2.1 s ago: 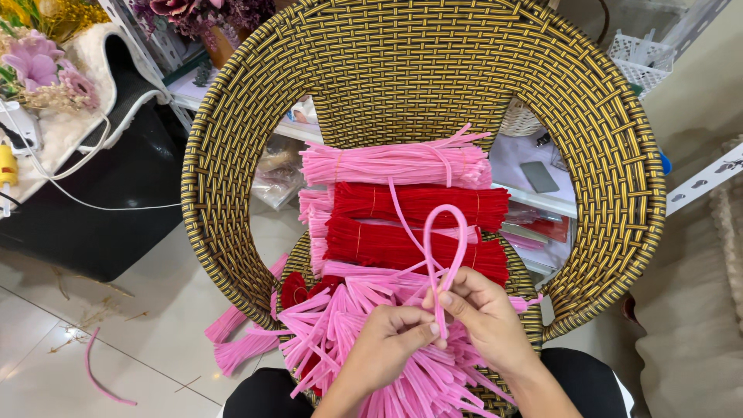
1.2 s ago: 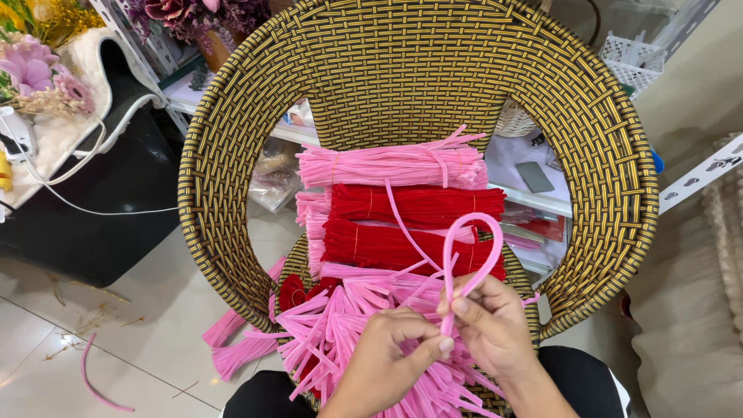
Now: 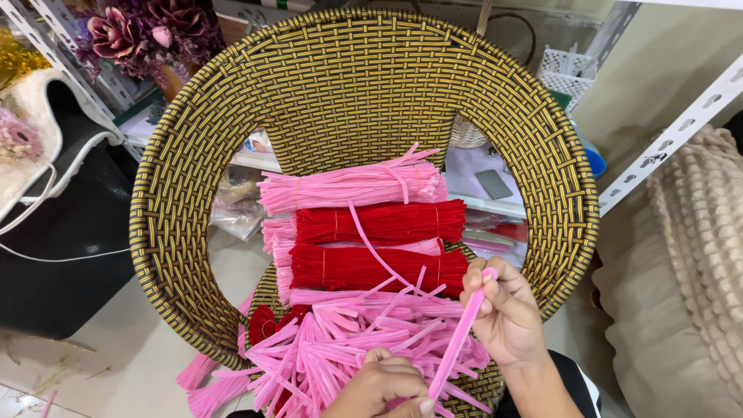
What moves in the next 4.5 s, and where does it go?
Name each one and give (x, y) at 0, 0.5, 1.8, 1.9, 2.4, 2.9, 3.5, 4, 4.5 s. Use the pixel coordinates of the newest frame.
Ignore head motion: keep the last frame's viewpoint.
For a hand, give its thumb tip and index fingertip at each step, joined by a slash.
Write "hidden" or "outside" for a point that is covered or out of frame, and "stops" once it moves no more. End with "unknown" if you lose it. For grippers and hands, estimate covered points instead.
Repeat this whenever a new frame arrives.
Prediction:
pink pipe cleaner: (460, 337) (444, 322) (371, 307) (374, 305) (376, 310) (384, 303) (400, 315) (412, 320) (413, 319)
left hand: (436, 404)/(420, 414) (391, 360)/(387, 374) (380, 327)/(387, 339) (377, 328)/(382, 343) (385, 334)/(391, 343) (384, 329)/(392, 326) (384, 331)/(380, 325) (402, 347)/(401, 347) (398, 344)/(410, 345)
right hand: (485, 286)/(488, 284) (490, 297)/(491, 288) (383, 330)/(388, 325) (382, 330)/(386, 325) (384, 334)/(394, 333) (385, 328)/(394, 322) (390, 334)/(385, 314) (410, 328)/(401, 319) (411, 320)/(408, 319)

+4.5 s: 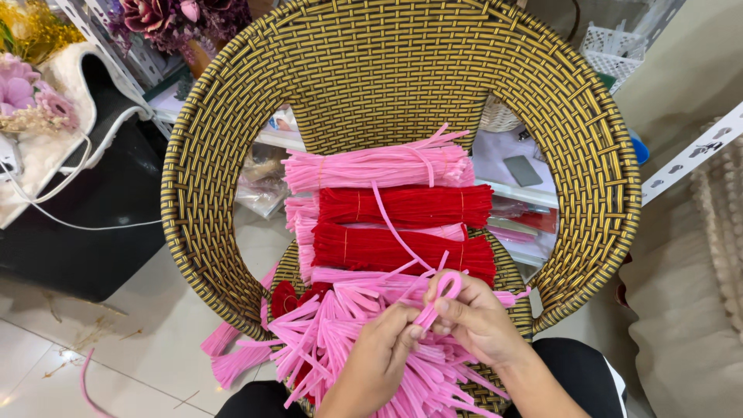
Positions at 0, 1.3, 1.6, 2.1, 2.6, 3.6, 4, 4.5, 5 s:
pink pipe cleaner: (437, 302) (433, 301) (435, 306) (438, 311) (418, 318) (394, 317) (386, 316) (343, 313) (361, 295)
pink pipe cleaner: (395, 235) (395, 235) (395, 235) (395, 235) (395, 235) (373, 302) (419, 281) (417, 268) (410, 218)
left hand: (421, 326)/(433, 328) (429, 336)/(413, 343) (429, 335)/(420, 350) (432, 338)/(427, 350) (425, 324)/(427, 284) (386, 296)/(390, 262) (419, 319)/(416, 311) (335, 313)/(360, 290) (396, 284)/(408, 290)
right hand: (434, 303)/(431, 302) (425, 300)/(428, 313) (435, 307)/(424, 305) (441, 301)/(428, 306) (411, 326)/(400, 318) (444, 278)/(433, 269) (454, 268)/(432, 254) (500, 246)/(484, 231) (445, 265)/(441, 258)

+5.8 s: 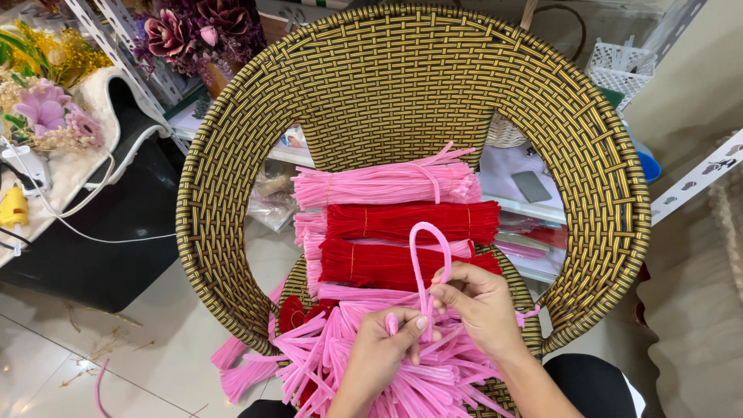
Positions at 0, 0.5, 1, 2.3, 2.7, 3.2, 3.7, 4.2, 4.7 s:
pink pipe cleaner: (391, 324) (387, 326) (393, 339) (385, 332) (373, 324) (375, 327) (389, 342) (400, 347) (387, 336)
pink pipe cleaner: (428, 267) (437, 264) (464, 281) (443, 289) (416, 292) (422, 293) (431, 299) (439, 309) (440, 310)
left hand: (427, 318)/(435, 328) (424, 323)/(426, 339) (430, 337)/(433, 347) (392, 316)/(398, 305) (412, 315)/(421, 309) (413, 316)/(423, 298) (413, 323)/(420, 305) (416, 332)/(429, 316) (417, 333)/(419, 293)
right hand: (434, 290)/(436, 281) (434, 301)/(428, 291) (457, 304)/(449, 291) (492, 302)/(481, 283) (420, 327)/(425, 318) (414, 322)/(422, 318) (421, 317)/(418, 283) (443, 309)/(438, 289) (450, 302)/(440, 293)

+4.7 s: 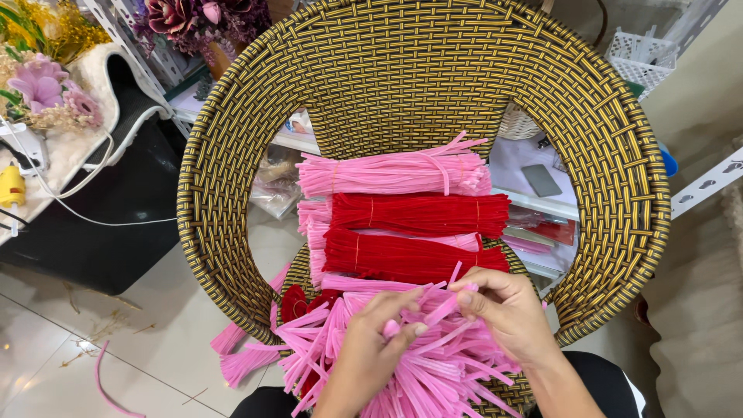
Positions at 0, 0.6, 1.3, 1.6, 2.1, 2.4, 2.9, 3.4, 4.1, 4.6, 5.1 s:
pink pipe cleaner: (391, 330) (404, 335) (404, 348) (404, 352) (390, 330) (384, 327) (374, 322) (367, 315) (317, 306) (381, 316) (366, 308)
pink pipe cleaner: (448, 305) (418, 336) (408, 331) (405, 329) (399, 327) (393, 322) (380, 313) (374, 306) (322, 298) (382, 307) (373, 301)
folded pink pipe cleaner: hidden hidden hidden hidden (429, 318) (452, 293) (441, 286) (403, 309) (327, 292) (385, 299) (382, 295)
left hand: (423, 327)/(426, 286) (415, 338)/(432, 307) (395, 336)/(422, 310) (392, 348)/(424, 334) (377, 334)/(414, 309) (374, 356)/(431, 342) (406, 307)/(413, 295) (408, 307)/(415, 296) (345, 282)/(366, 282) (374, 304)/(380, 287) (400, 305)/(403, 311)
right hand: (457, 297)/(447, 287) (407, 344)/(402, 331) (454, 300)/(443, 285) (456, 294)/(449, 296) (438, 329)/(436, 324) (457, 303)/(453, 302) (445, 303)/(448, 300) (411, 325)/(417, 321) (439, 282)/(437, 281) (441, 295)/(442, 297) (441, 296)/(440, 298)

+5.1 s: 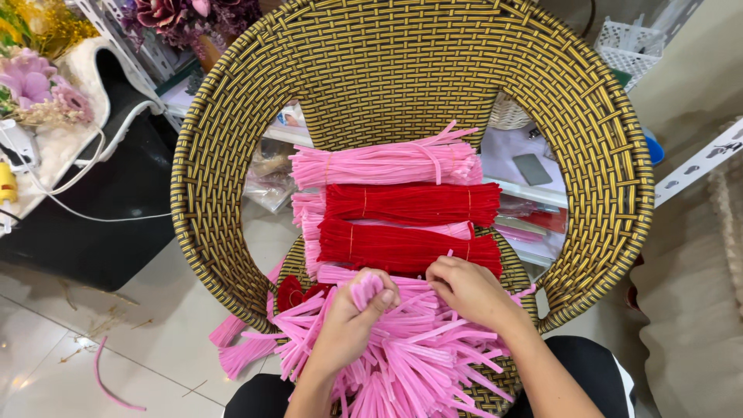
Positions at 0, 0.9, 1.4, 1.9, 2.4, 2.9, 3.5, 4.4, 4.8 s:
pink pipe cleaner: hidden hidden hidden hidden hidden hidden (437, 266) (431, 245) (448, 259)
left hand: (393, 292)/(396, 297) (394, 337)/(408, 307) (407, 308)/(404, 273) (406, 296)/(409, 276) (399, 300)/(407, 277) (390, 286)/(399, 280) (351, 273)/(356, 264) (418, 296)/(430, 289) (431, 316)/(439, 324)
right hand: (434, 284)/(433, 286) (443, 277)/(438, 276) (450, 275)/(455, 276) (439, 283)/(441, 279) (445, 291)/(447, 294) (436, 288)/(440, 290) (519, 272)/(510, 270) (421, 289)/(421, 283) (439, 293)/(434, 289)

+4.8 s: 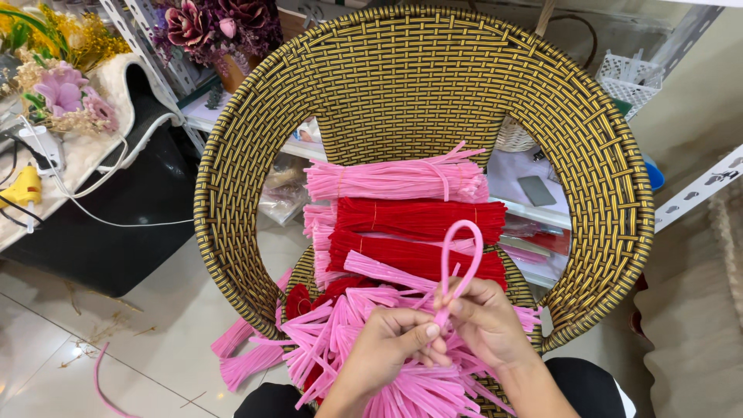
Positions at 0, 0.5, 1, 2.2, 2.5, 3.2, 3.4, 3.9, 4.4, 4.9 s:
pink pipe cleaner: (456, 273) (456, 286) (414, 285) (449, 244) (436, 249) (414, 248) (398, 258) (392, 268) (443, 277) (406, 278)
folded pink pipe cleaner: hidden hidden hidden hidden (400, 284) (430, 288) (416, 295) (407, 301) (381, 296) (406, 313)
left hand: (439, 329)/(446, 337) (406, 312)/(417, 312) (366, 284)/(369, 292) (374, 314)/(381, 319) (389, 297)/(386, 307) (421, 311)/(427, 301) (425, 310)/(420, 323) (396, 308)/(397, 286) (373, 284)/(379, 271) (405, 298)/(415, 290)
right hand: (448, 306)/(443, 302) (503, 264)/(501, 260) (460, 290)/(463, 283) (448, 292)/(457, 287) (440, 299)/(438, 293) (427, 315)/(430, 311) (419, 320)/(432, 324) (427, 323)/(422, 318) (436, 317)/(437, 309) (416, 327)/(420, 321)

